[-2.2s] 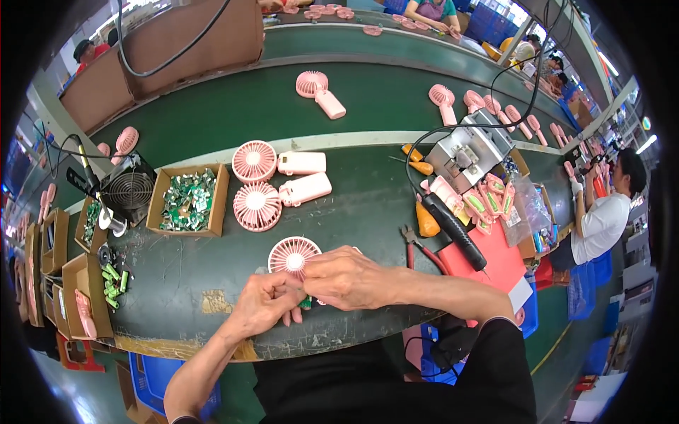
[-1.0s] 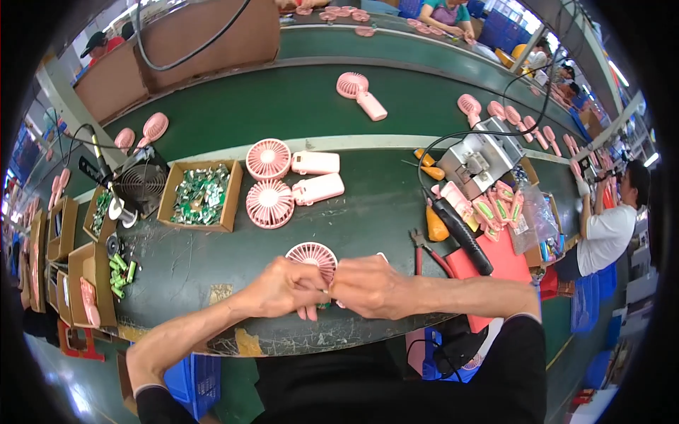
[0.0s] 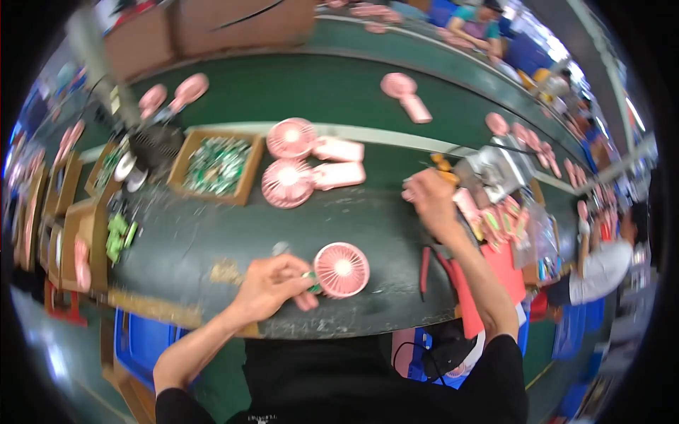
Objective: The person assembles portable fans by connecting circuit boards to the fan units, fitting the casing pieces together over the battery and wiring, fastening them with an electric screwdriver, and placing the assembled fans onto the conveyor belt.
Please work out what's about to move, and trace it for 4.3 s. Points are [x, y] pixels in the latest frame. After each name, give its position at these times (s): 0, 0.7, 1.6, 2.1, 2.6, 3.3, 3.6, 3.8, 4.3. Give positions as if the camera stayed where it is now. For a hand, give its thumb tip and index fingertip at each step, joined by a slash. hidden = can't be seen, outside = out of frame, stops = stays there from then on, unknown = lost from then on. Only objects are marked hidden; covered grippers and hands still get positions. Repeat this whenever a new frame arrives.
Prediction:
pink fan head: [342, 269] [325, 272] [283, 290] [266, 294] [263, 301] [223, 290] [185, 265] [172, 239] [151, 209]
small green circuit board: [312, 282] [287, 275] [291, 236] [280, 233] [268, 234] [231, 232] [190, 215] [176, 193] [157, 169]
left hand: [310, 282]/[313, 276] [280, 280]/[284, 271] [300, 262]/[300, 247] [273, 253]/[276, 243] [267, 259]/[269, 255] [218, 247]/[223, 243] [176, 228]/[184, 227] [164, 206]/[172, 205] [147, 177]/[153, 178]
right hand: [413, 187]/[415, 187] [332, 298]/[316, 244] [296, 241]/[299, 233] [287, 235]/[290, 230] [274, 234]/[281, 228] [235, 232]/[239, 227] [193, 211]/[203, 210] [180, 189]/[188, 190] [162, 165]/[167, 165]

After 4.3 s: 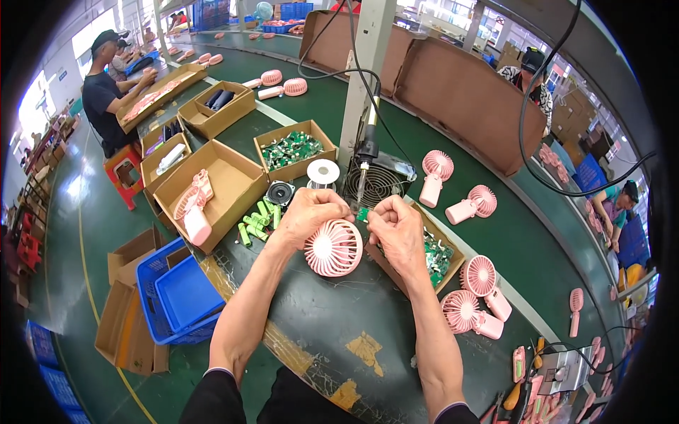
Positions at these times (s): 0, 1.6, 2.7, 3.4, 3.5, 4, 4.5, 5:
pink fan head: [333, 247] hidden [346, 251] [349, 251] [350, 251] [351, 249] [319, 233] [298, 322]
small green circuit board: [363, 214] [362, 212] [363, 210] [362, 211] [364, 209] [363, 206] [361, 193] [325, 241]
right hand: [372, 217]/[376, 220] [369, 212]/[373, 214] [370, 210]/[374, 213] [369, 212]/[373, 214] [370, 210]/[374, 212] [370, 206]/[373, 208] [369, 200]/[376, 195] [332, 244]/[335, 241]

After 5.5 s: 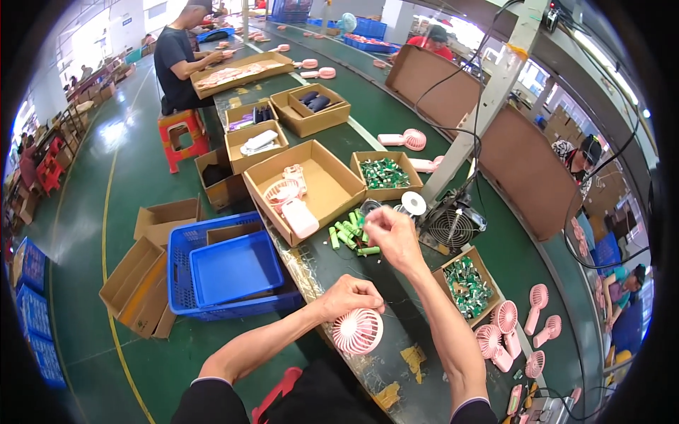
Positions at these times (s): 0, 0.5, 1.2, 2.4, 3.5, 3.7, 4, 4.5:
pink fan head: [358, 331] [338, 318] [338, 313] [353, 318] [414, 393] stops
small green circuit board: hidden hidden hidden [467, 306] [462, 345] [452, 351] [449, 353] [448, 359]
pink fan head with dangling board: [535, 365] [535, 365] [539, 362] [511, 318] stops
left hand: [380, 302]/[381, 305] [356, 287]/[354, 291] [357, 280]/[353, 286] [371, 287]/[370, 291] [433, 369]/[436, 369] stops
right hand: [373, 223]/[372, 219] [427, 332]/[433, 317] [528, 373]/[532, 372] [471, 313]/[472, 309] [471, 347]/[468, 341] [459, 353]/[459, 344] [456, 357]/[457, 348] [449, 364]/[445, 361]

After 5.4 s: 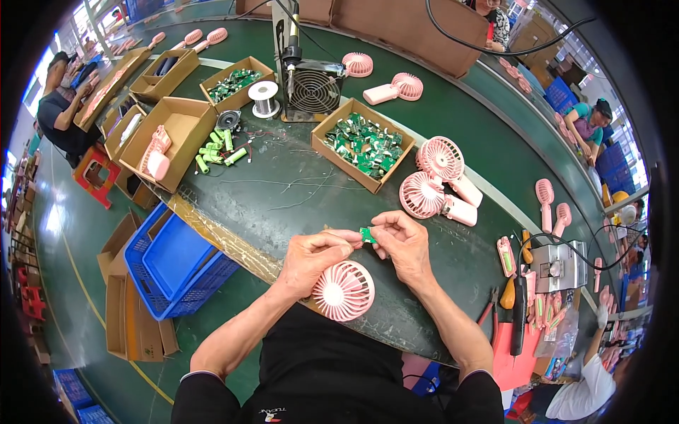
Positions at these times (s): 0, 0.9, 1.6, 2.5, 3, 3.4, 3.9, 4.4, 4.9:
pink fan head: [344, 290] [343, 291] [343, 291] [304, 287] [267, 287] [269, 283] [319, 276] [297, 296] [306, 313]
small green circuit board: [367, 235] [359, 239] [359, 241] [345, 226] [346, 223] [348, 219] [350, 215] hidden hidden
thin strand of solder wire: [297, 184] [297, 184] [297, 184] [297, 184] [292, 203] [291, 187] [333, 209] [367, 231] [349, 274]
left hand: [348, 250]/[355, 250] [342, 251]/[350, 249] [342, 252]/[349, 248] [301, 249]/[309, 249] [259, 249]/[267, 250] [263, 245]/[271, 246] [309, 228]/[319, 226] [314, 251]/[319, 255] [331, 276]/[336, 277]
right hand: [374, 231]/[374, 225] [362, 232]/[361, 217] [368, 241]/[361, 229] [355, 222]/[351, 207] [303, 213]/[304, 208] [302, 191]/[303, 189] [346, 200]/[345, 198] [382, 231]/[376, 228] [360, 276]/[360, 271]

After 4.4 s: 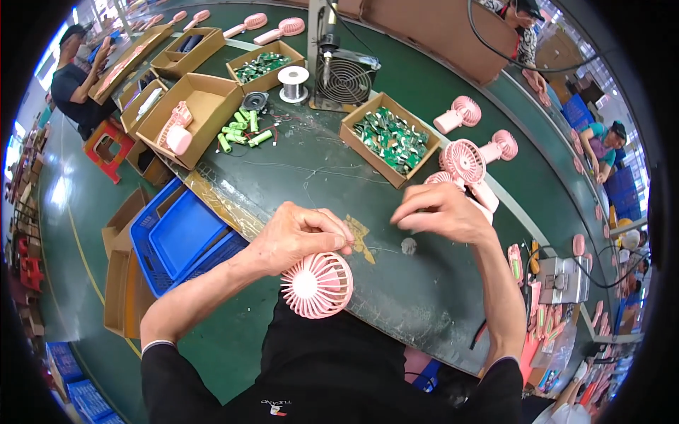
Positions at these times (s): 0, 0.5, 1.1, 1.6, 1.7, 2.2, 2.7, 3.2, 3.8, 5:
pink fan head: [317, 284] [325, 301] [332, 296] [329, 258] [328, 246] [332, 182] [332, 159] [331, 158] [336, 153] [336, 150]
small green circuit board: hidden hidden [388, 222] [371, 189] [370, 181] [355, 134] [348, 107] [349, 106] [344, 108] [341, 107]
thin strand of solder wire: [390, 225] [369, 267] [375, 223] hidden hidden hidden [342, 126] [342, 124] hidden hidden
left hand: [339, 240]/[343, 244] [355, 266]/[358, 268] [336, 251]/[342, 250] [331, 214]/[337, 214] [328, 203]/[335, 203] [322, 143]/[328, 144] [321, 121]/[326, 123] [319, 121]/[323, 121] [324, 117]/[329, 119] [325, 116]/[328, 116]
right hand: [406, 226]/[400, 222] [380, 269]/[379, 264] [394, 209]/[388, 206] [386, 179]/[383, 181] [385, 172]/[382, 172] [369, 127]/[367, 128] [358, 112]/[361, 106] [361, 104]/[362, 102] [352, 111]/[357, 105] [349, 109]/[354, 104]

